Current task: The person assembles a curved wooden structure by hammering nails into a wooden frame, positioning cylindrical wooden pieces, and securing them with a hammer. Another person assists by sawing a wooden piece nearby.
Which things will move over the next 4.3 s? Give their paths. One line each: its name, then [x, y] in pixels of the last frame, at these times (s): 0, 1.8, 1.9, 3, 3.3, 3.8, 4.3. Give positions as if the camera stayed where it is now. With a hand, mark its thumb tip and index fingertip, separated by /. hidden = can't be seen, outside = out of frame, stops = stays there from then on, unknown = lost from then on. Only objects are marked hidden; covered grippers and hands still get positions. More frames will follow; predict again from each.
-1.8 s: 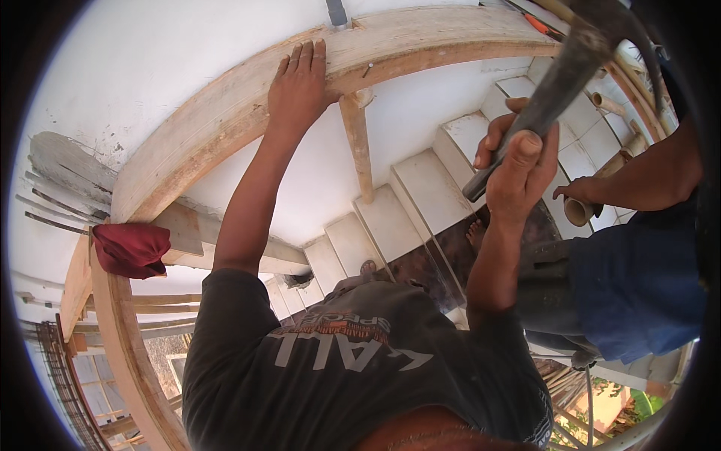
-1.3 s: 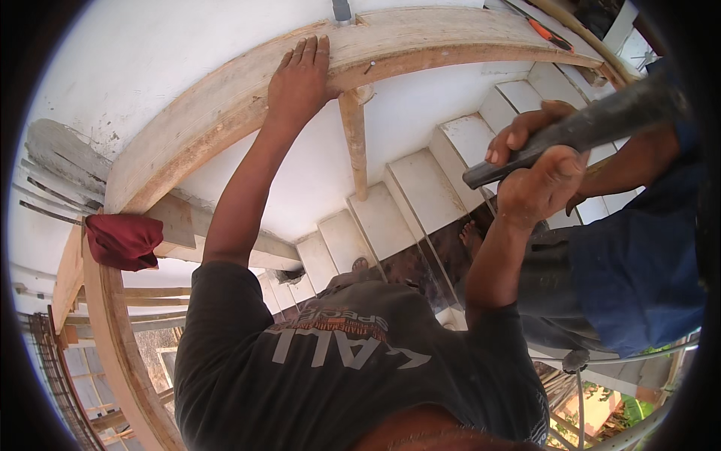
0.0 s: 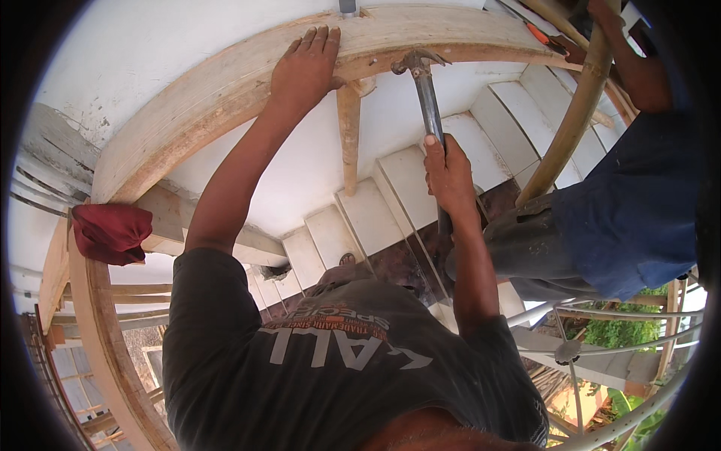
claw hammer with dark handle: [433, 122] [425, 111] [392, 121] [489, 107] [409, 120] [419, 118] [404, 150]
right hand: [425, 127]/[427, 139] [504, 203]/[499, 142] [485, 188]/[480, 138] [459, 150]/[454, 143] [411, 139]/[418, 142] [408, 145]/[414, 147] [399, 181]/[406, 179]

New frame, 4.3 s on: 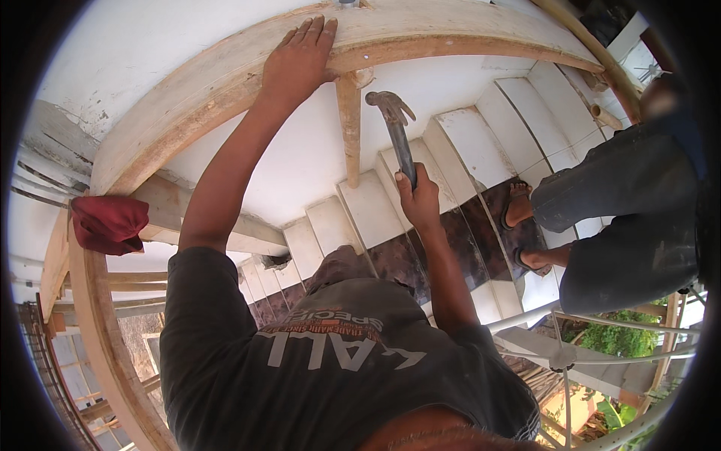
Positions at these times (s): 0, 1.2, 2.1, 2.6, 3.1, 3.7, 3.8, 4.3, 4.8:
claw hammer with dark handle: [400, 144] [302, 31] [310, 29] stops
left hand: [332, 70]/[334, 19] [174, 84]/[163, 87] [198, 26]/[181, 33] unknown
right hand: [396, 176]/[405, 174] [321, 46]/[315, 23] [448, 141]/[451, 120] [462, 252]/[466, 245] [453, 268]/[455, 266] [464, 288]/[464, 288] [467, 288]/[466, 287] [479, 225]/[477, 224] [477, 15]/[476, 9]

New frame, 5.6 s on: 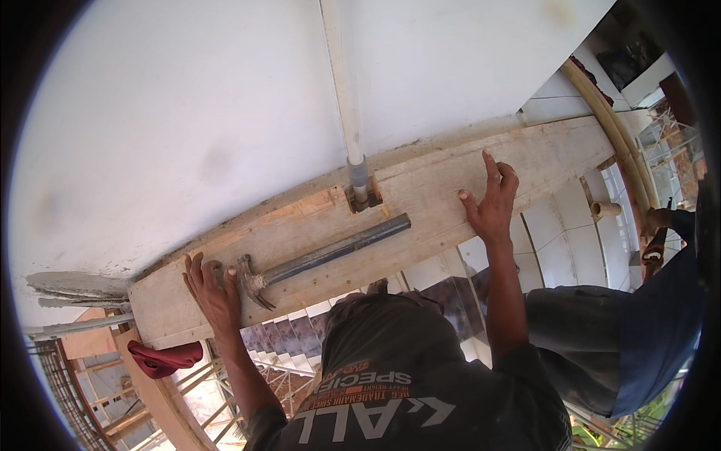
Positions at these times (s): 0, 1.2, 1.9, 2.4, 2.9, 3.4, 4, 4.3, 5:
left hand: [232, 265]/[208, 261] [225, 260]/[208, 242] [220, 229]/[204, 223] [213, 227]/[199, 220] [219, 227]/[204, 220] [223, 227]/[208, 218] [223, 225]/[209, 218] [225, 224]/[210, 217] [228, 221]/[214, 214]
right hand: [458, 189]/[486, 154] [434, 179]/[447, 148] [420, 157]/[433, 134] [460, 133]/[442, 111] [474, 133]/[452, 116] [471, 135]/[453, 116] [454, 138]/[442, 126] stops

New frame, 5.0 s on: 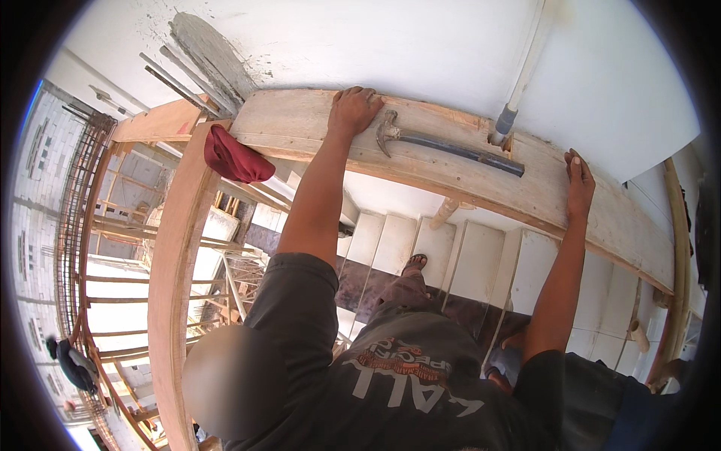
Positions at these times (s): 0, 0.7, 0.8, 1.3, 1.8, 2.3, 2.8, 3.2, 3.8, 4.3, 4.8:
bamboo pole with wooden crosspiece: [679, 265] [679, 265] [679, 265] [679, 265] [679, 265] [679, 265] [679, 265] [679, 265] [679, 265] [679, 265] [696, 278]
left hand: [381, 101]/[370, 93] [379, 103]/[370, 93] [379, 103]/[369, 93] [368, 98]/[360, 92] [359, 95]/[352, 88] [356, 96]/[347, 91] [358, 96]/[347, 91] [359, 96]/[349, 91] [363, 95]/[351, 88] [366, 98]/[355, 80] [338, 87]/[323, 74]
right hand: [576, 156]/[571, 150] [575, 157]/[569, 151] [574, 157]/[569, 151] [562, 153]/[557, 149] [561, 152]/[556, 147] [560, 153]/[555, 147] [562, 152]/[556, 147] [562, 152]/[556, 147] [561, 150]/[556, 144] [644, 259]/[644, 251] unknown

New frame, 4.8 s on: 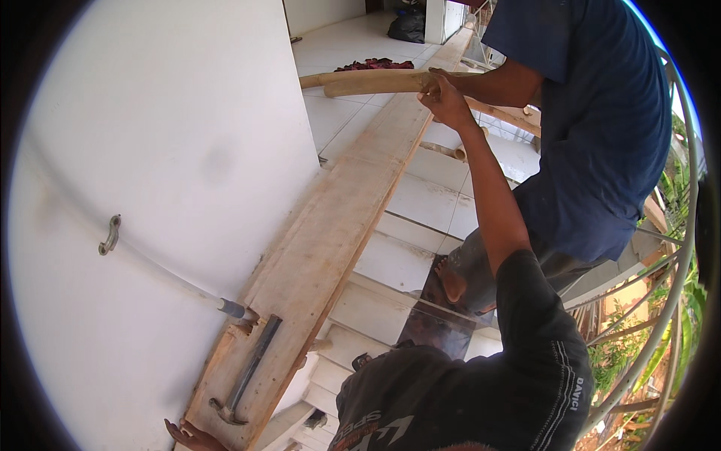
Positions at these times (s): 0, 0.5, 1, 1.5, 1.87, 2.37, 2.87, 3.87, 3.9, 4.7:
bamboo pole with wooden crosspiece: [428, 81] [438, 85] [454, 70] [432, 165] [404, 219] [346, 260] [345, 275] [359, 277] [358, 277] [353, 285]
left hand: [181, 419]/[166, 420] [183, 448]/[171, 447] [186, 447]/[174, 441] [175, 425]/[157, 412] [201, 403]/[179, 387] [357, 283]/[291, 232] [369, 277]/[343, 223] [371, 266]/[345, 213] [371, 266]/[345, 213] [358, 264]/[324, 237]
right hand: [419, 95]/[429, 73] [411, 80]/[419, 54] [422, 68]/[446, 40] [415, 113]/[426, 94] [383, 248]/[403, 213] [346, 310]/[360, 277] [349, 311]/[359, 282] [357, 305]/[366, 274] [357, 306]/[366, 275] [345, 311]/[351, 282]

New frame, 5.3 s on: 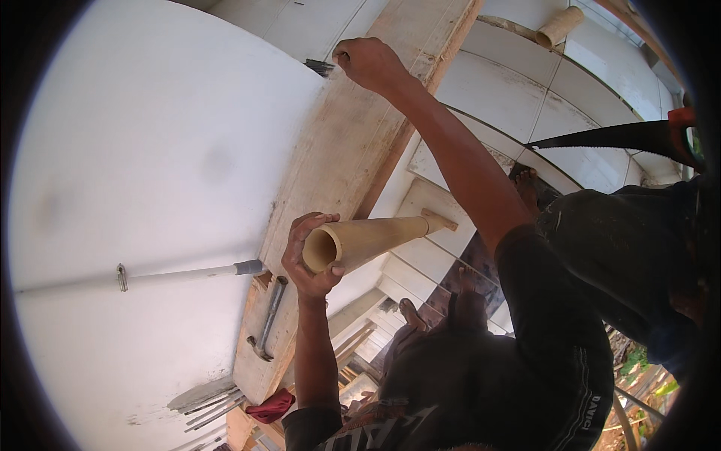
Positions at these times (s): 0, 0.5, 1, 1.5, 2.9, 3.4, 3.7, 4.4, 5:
bamboo pole with wooden crosspiece: [377, 236] [368, 231] [376, 223] [373, 247] [358, 283] [366, 260] [371, 251] [359, 272] [368, 257]
long steel nail: hidden hidden [432, 195] [385, 228] [393, 208] [355, 194] [354, 214] hidden hidden
left hand: [347, 265]/[322, 214] [351, 278]/[323, 223] [342, 298]/[304, 240] [319, 303]/[279, 264] [237, 310]/[216, 298] [271, 298]/[254, 263] [291, 284]/[279, 253] [248, 291]/[251, 282] [285, 289]/[278, 270]
right hand: [340, 62]/[344, 59] [320, 54]/[324, 48] [465, 187]/[460, 185] [398, 227]/[382, 222] [400, 211]/[387, 216] [359, 214]/[354, 218] [356, 225]/[346, 221] [347, 229]/[340, 233] [350, 224]/[345, 229]

